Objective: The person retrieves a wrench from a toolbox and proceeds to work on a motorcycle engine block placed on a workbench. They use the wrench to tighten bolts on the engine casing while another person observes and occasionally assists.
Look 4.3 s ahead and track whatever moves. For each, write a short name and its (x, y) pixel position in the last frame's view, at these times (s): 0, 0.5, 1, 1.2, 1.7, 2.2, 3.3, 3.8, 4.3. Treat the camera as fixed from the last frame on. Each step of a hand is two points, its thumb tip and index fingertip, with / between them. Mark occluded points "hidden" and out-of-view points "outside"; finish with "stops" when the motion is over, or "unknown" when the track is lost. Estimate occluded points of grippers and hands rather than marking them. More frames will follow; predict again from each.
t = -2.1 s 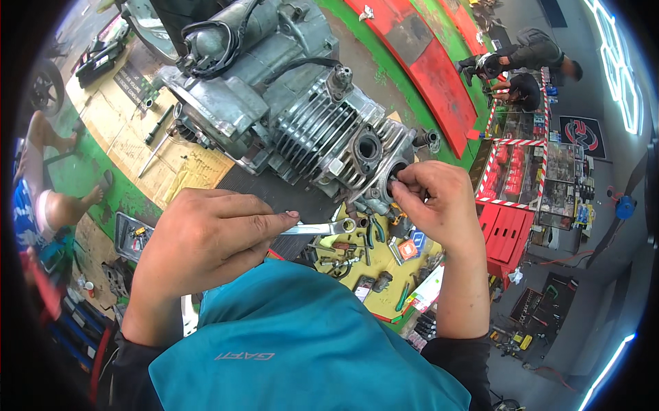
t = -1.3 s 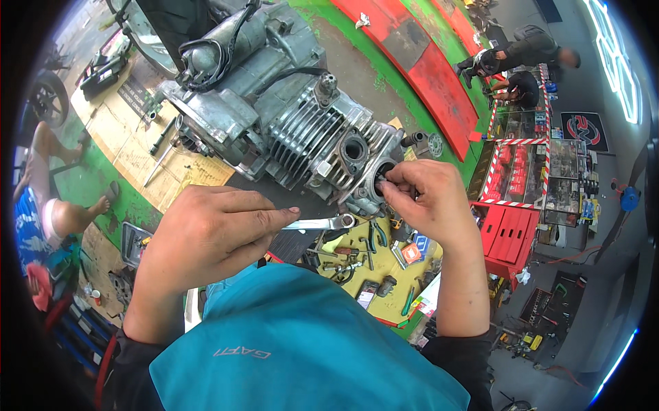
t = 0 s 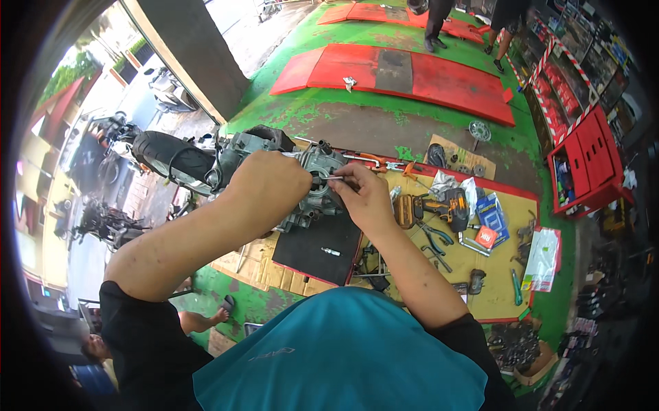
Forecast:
silver ring wrench: (313, 179) (300, 179) (299, 183) (301, 185) (311, 197) (311, 196) (323, 158) (311, 178) (310, 178)
small metal T-handle adjusting tool: (335, 178) (320, 177) (322, 178) (325, 177) (324, 177) (324, 176) (335, 175) (326, 177) (326, 179)
left hand: (281, 189)/(290, 186) (270, 186)/(287, 185) (271, 198)/(295, 186) (279, 210)/(298, 187) (295, 227)/(306, 199) (296, 225)/(306, 197) (292, 182)/(292, 179) (296, 189)/(299, 172) (298, 184)/(296, 172)
right hand: (332, 183)/(335, 175) (322, 182)/(320, 170) (325, 186)/(322, 172) (325, 184)/(326, 173) (326, 183)/(325, 174) (325, 181)/(325, 173) (332, 181)/(334, 173) (327, 183)/(327, 176) (327, 188)/(326, 175)

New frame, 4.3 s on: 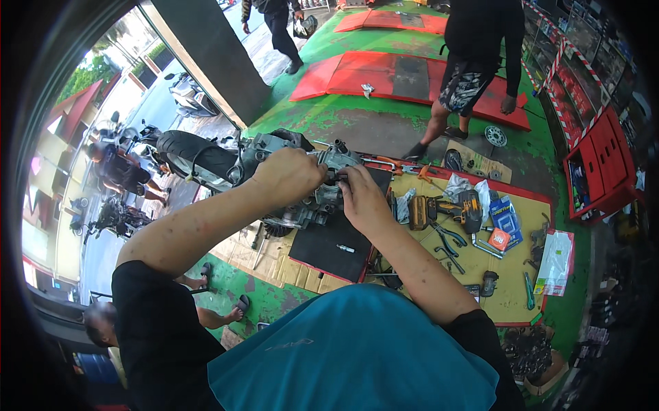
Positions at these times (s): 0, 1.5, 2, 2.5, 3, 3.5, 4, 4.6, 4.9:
silver ring wrench: (327, 175) (328, 171) hidden hidden hidden hidden hidden (279, 156) (267, 224)
left hand: (316, 180)/(314, 169) (321, 169)/(316, 157) (308, 181)/(330, 170) (320, 182)/(319, 168) (327, 183)/(314, 170) (326, 183)/(315, 168) (325, 182)/(317, 166) (276, 166)/(273, 157) (267, 232)/(263, 224)
right hand: (344, 184)/(343, 172) (349, 196)/(349, 181) (349, 192)/(348, 173) (349, 191)/(347, 171) (352, 195)/(351, 177) (351, 197)/(352, 181) (351, 198)/(352, 184) (344, 178)/(351, 174) (339, 182)/(346, 175)

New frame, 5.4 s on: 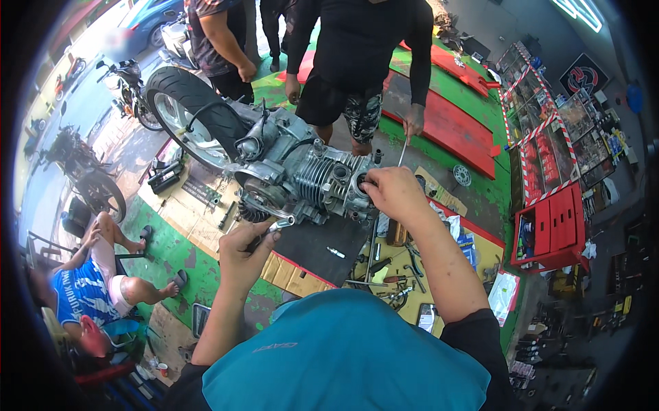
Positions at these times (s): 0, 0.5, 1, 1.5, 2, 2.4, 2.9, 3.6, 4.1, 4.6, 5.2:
silver ring wrench: (274, 227) (276, 229) (281, 234) (288, 241) (290, 240) (303, 234) (345, 233) (383, 175) (391, 178) (379, 193) (375, 193)
small metal T-handle adjusting tool: hidden hidden hidden hidden hidden hidden hidden hidden (442, 247) (407, 243) (412, 247)
left hand: (275, 237)/(271, 223) (276, 237)/(273, 228) (279, 242)/(277, 231) (288, 250)/(285, 241) (291, 251)/(287, 240) (302, 246)/(298, 234) (342, 244)/(346, 225) (365, 187)/(372, 184) (380, 181)/(385, 180) (378, 187)/(380, 189) (374, 186)/(378, 190)
right hand: (365, 186)/(373, 184) (364, 187)/(372, 184) (377, 175)/(376, 171) (357, 207)/(353, 209) (355, 208)/(358, 212) (353, 206)/(350, 209) (355, 218)/(355, 204) (423, 228)/(417, 222) (444, 244)/(445, 243) (408, 243)/(408, 239) (408, 247)/(416, 244)

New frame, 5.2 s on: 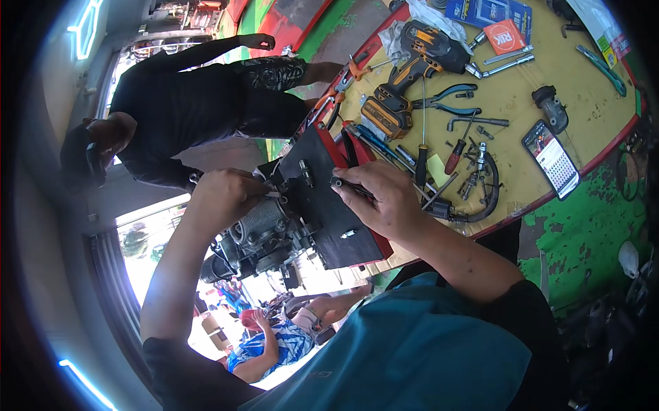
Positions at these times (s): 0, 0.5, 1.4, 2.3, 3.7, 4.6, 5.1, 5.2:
small metal T-handle adjusting tool: (345, 184) (334, 181) (308, 200) hidden hidden hidden hidden hidden
left hand: (257, 200)/(266, 190) (250, 194)/(261, 186) (257, 204)/(267, 204) (263, 208)/(263, 204) (260, 214)/(264, 208) (262, 212)/(266, 208) (256, 215)/(269, 201) (256, 220)/(268, 203)
right hand: (341, 190)/(342, 175) (342, 184)/(343, 177) (303, 205)/(305, 199) (293, 207)/(287, 202) stops

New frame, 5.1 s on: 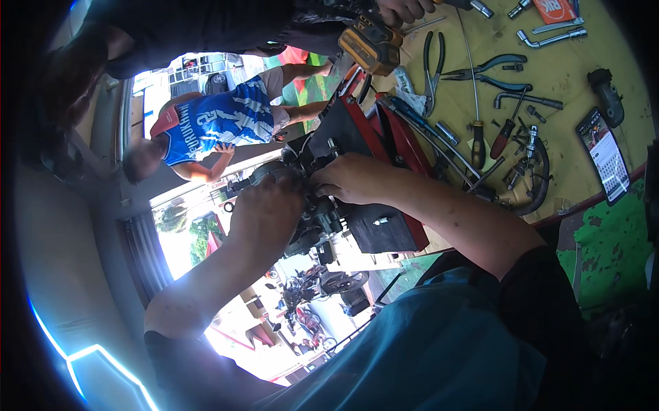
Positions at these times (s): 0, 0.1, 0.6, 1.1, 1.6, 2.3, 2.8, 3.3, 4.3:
silver ring wrench: hidden hidden hidden (288, 161) hidden hidden (300, 174) (265, 190) (267, 190)
left hand: (278, 205)/(293, 189) (279, 210)/(292, 192) (275, 186)/(284, 181) (274, 183)/(296, 183) (293, 238)/(292, 232) (271, 187)/(287, 186) (261, 180)/(296, 175) (239, 222)/(253, 195) (240, 211)/(255, 194)
right hand: (319, 195)/(316, 189) (320, 193)/(318, 189) (318, 195)/(316, 189) (322, 195)/(321, 192) (322, 194)/(318, 190) (321, 194)/(317, 191) (326, 183)/(326, 178) (313, 196)/(318, 200) (312, 196)/(315, 201)

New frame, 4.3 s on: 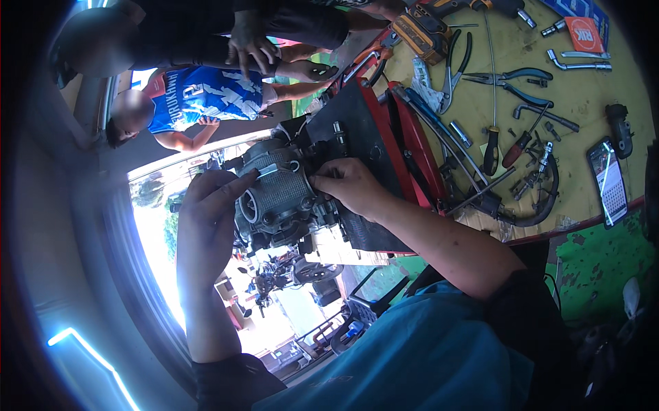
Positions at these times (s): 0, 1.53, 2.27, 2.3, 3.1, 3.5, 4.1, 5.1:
silver ring wrench: (264, 171) (286, 173) (294, 179) (294, 179) (302, 188) (301, 188) (301, 189) (296, 169)
left hand: (230, 193)/(249, 175) (257, 187)/(290, 178) (275, 195)/(289, 184) (275, 194)/(288, 183) (286, 217)/(290, 199) (288, 216)/(288, 200) (285, 218)/(292, 198) (271, 179)/(294, 175)
right hand: (310, 182)/(312, 187) (341, 166)/(330, 163) (320, 181)/(317, 171) (321, 180)/(318, 171) (318, 185)/(316, 178) (318, 185)/(318, 179) (324, 185)/(313, 173) (329, 182)/(312, 176)

